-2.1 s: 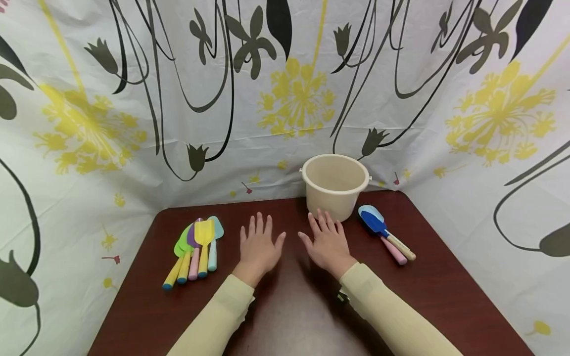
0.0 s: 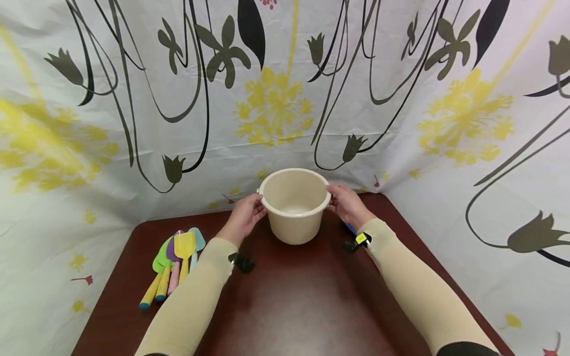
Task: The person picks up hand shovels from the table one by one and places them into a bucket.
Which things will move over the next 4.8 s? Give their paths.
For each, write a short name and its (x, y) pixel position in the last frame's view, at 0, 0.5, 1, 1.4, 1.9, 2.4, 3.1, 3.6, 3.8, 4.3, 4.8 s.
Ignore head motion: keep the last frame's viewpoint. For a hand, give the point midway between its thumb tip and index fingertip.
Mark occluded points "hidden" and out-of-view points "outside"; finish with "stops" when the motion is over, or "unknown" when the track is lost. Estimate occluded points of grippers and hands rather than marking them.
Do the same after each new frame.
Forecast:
cream plastic bucket: (295, 205) (270, 226) (267, 237) stops
dark blue shovel with wooden handle: (352, 229) (352, 229) (352, 229) (352, 229) (352, 229) (352, 229) (354, 237) (354, 235) (354, 236) (352, 234) (337, 219)
left hand: (269, 195) (242, 219) (237, 231) stops
right hand: (331, 188) (309, 206) (306, 215) (307, 214) (324, 209) (381, 232) (377, 246) (377, 245) (378, 242) (378, 237) (370, 224)

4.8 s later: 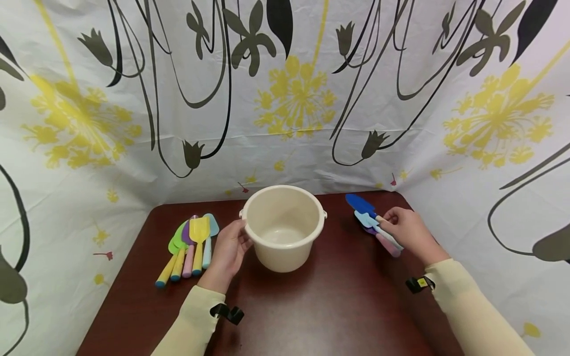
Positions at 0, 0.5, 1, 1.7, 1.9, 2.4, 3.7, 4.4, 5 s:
dark blue shovel with wooden handle: (374, 215) (359, 199) (340, 200) (312, 213) (308, 216) (296, 225) (290, 235) stops
right hand: (387, 223) (375, 208) (357, 207) (329, 214) (324, 215) (312, 221) (303, 229) (305, 230) (301, 223)

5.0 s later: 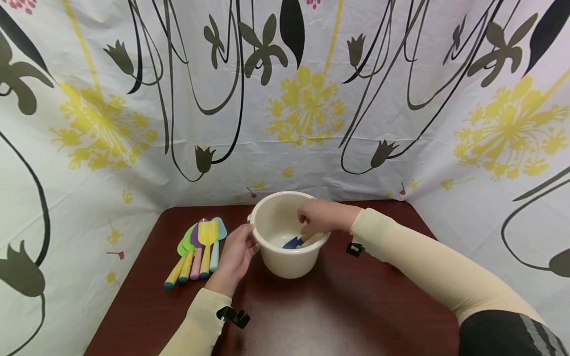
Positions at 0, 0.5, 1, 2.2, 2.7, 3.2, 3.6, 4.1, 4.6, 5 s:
light blue shovel: (381, 234) (381, 234) (381, 234) (381, 234) (381, 234) (382, 234) (383, 232) (384, 231) (383, 224) (376, 214)
right hand: (309, 228) (334, 211) (370, 217) (400, 242) (398, 245) (396, 245) (398, 244) (399, 240) (402, 233) (395, 224)

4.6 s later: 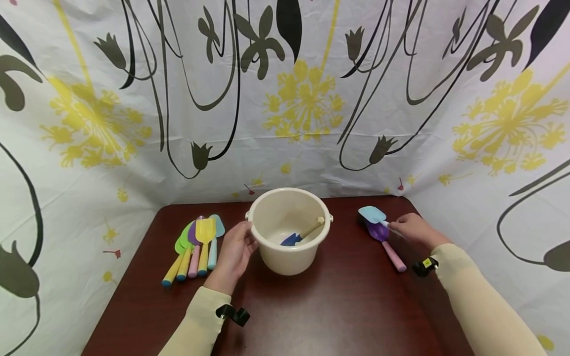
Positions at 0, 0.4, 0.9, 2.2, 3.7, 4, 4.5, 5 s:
light blue shovel: (382, 222) (376, 211) (361, 200) (309, 207) (299, 218) (299, 218) (300, 223) (299, 225)
right hand: (400, 229) (393, 221) (381, 209) (331, 210) (315, 214) (314, 213) (313, 217) (312, 218)

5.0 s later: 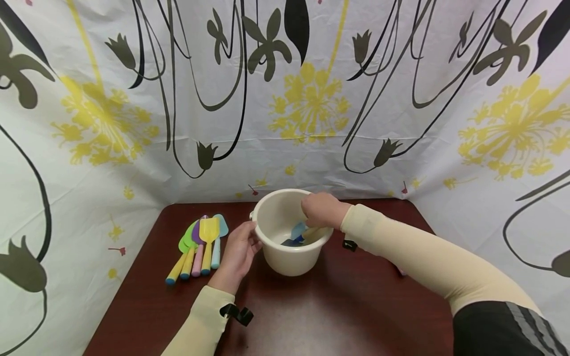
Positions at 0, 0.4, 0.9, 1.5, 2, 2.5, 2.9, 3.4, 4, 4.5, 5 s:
purple shovel with pink handle: (400, 263) (400, 263) (400, 263) (400, 263) (400, 263) (400, 263) (400, 263) (375, 243) (380, 242) (379, 240) (378, 237)
right hand: (316, 220) (317, 219) (313, 217) (318, 213) (344, 208) (374, 226) (396, 244) (398, 255) (398, 258) (399, 251) (400, 248)

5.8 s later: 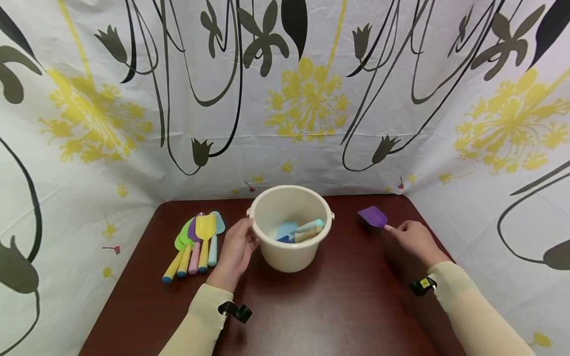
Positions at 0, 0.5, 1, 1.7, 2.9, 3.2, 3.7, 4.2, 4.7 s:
purple shovel with pink handle: (386, 226) (384, 216) (377, 203) (356, 195) (325, 203) (318, 206) (310, 214) (303, 217) (298, 222)
right hand: (398, 234) (396, 222) (390, 209) (372, 200) (342, 206) (332, 208) (324, 210) (314, 215) (308, 217)

